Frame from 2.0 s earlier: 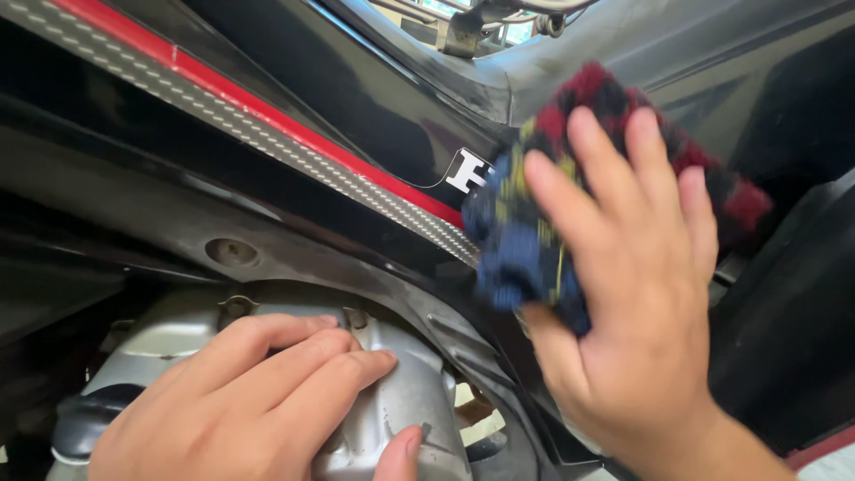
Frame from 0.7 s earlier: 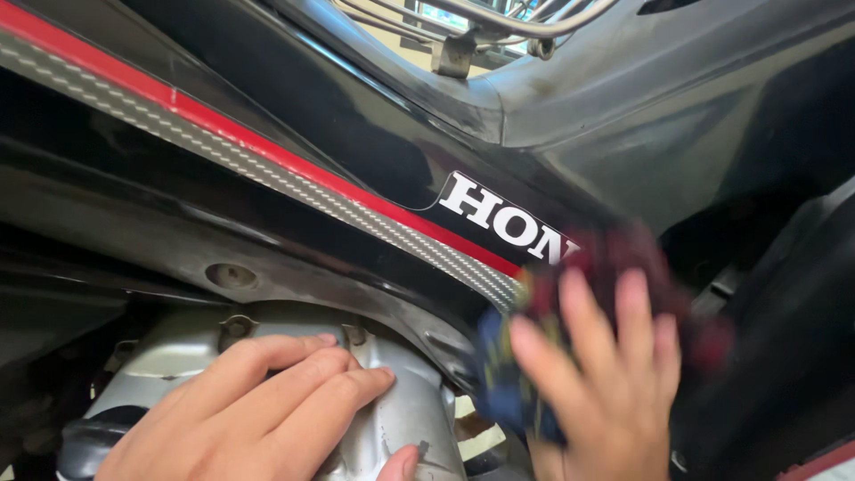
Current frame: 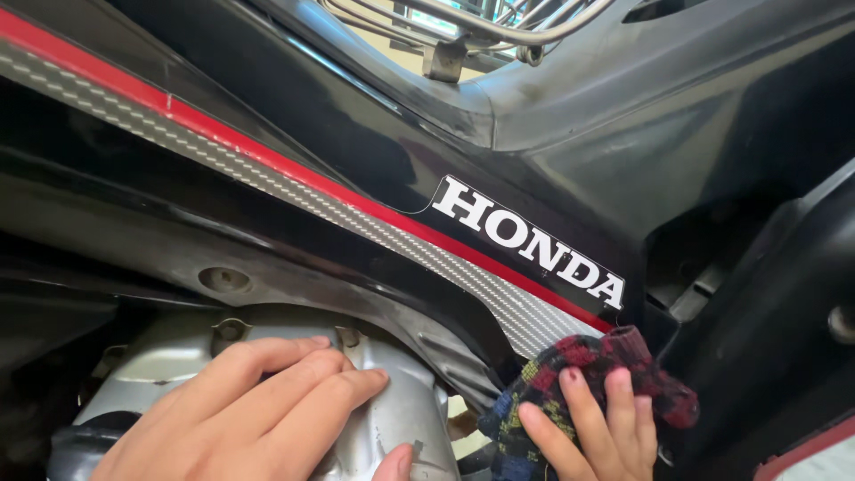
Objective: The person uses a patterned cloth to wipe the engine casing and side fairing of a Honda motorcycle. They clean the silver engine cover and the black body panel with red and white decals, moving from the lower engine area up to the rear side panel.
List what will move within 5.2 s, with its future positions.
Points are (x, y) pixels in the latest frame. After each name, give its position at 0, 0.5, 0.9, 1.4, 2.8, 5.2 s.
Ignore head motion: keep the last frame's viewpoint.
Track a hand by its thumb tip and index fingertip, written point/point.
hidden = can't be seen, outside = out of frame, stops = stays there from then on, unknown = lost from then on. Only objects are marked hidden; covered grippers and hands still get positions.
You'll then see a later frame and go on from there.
patterned red, blue and black cloth: (588, 404) (574, 395) (537, 210) (569, 258) (607, 342) (709, 82)
left hand: (411, 452)/(386, 390) (406, 448)/(383, 386) (401, 442)/(376, 381) (396, 444)/(380, 387) (406, 440)/(384, 390) (616, 80)/outside
right hand: (536, 421)/(524, 391) (517, 426)/(501, 388) (507, 323)/(458, 231) (531, 369)/(495, 263) (533, 445)/(532, 347) outside

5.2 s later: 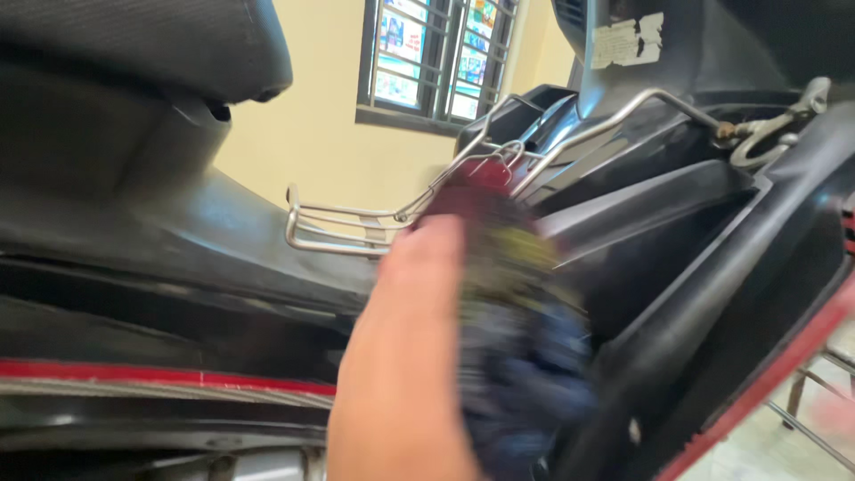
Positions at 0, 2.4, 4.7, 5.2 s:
patterned red, blue and black cloth: (501, 314) (615, 272) (635, 222) (541, 294)
left hand: (450, 315)/(426, 239) (572, 333)/(643, 293) (630, 306)/(708, 219) (548, 373)/(609, 307)
right hand: (658, 254)/(633, 206) (823, 205)/(785, 200) unknown

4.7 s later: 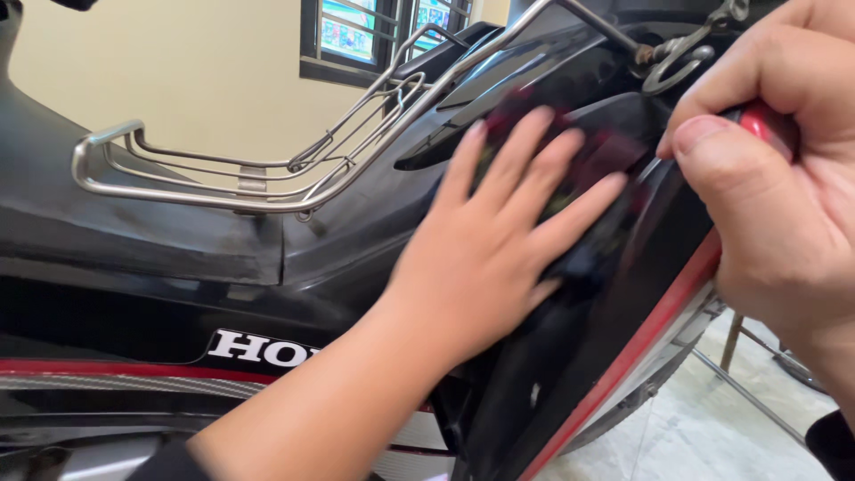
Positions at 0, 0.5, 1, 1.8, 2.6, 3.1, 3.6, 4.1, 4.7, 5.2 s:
patterned red, blue and black cloth: (550, 194) (442, 278) (457, 289) (463, 256) (563, 161) (568, 358) (598, 393) (685, 285) (682, 268) (527, 412)
left hand: (551, 290)/(622, 186) (453, 369)/(512, 291) (435, 353)/(524, 318) (448, 322)/(540, 269) (579, 236)/(647, 175) (556, 351)/(559, 317) (627, 430)/(590, 346) (695, 296)/(657, 210) (692, 311)/(638, 229) (563, 457)/(524, 394)

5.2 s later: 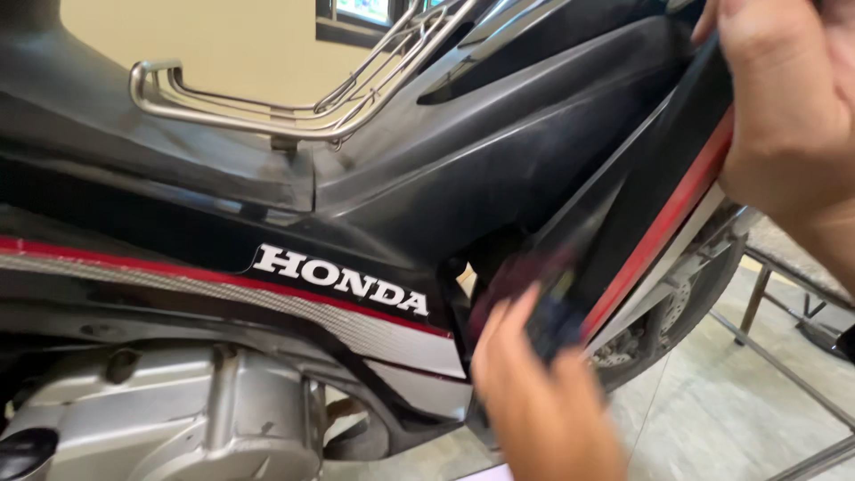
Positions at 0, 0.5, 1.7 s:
patterned red, blue and black cloth: (537, 307) (508, 381) (611, 261)
left hand: (568, 341)/(535, 294) (523, 380)/(498, 356) (629, 247)/(596, 231)

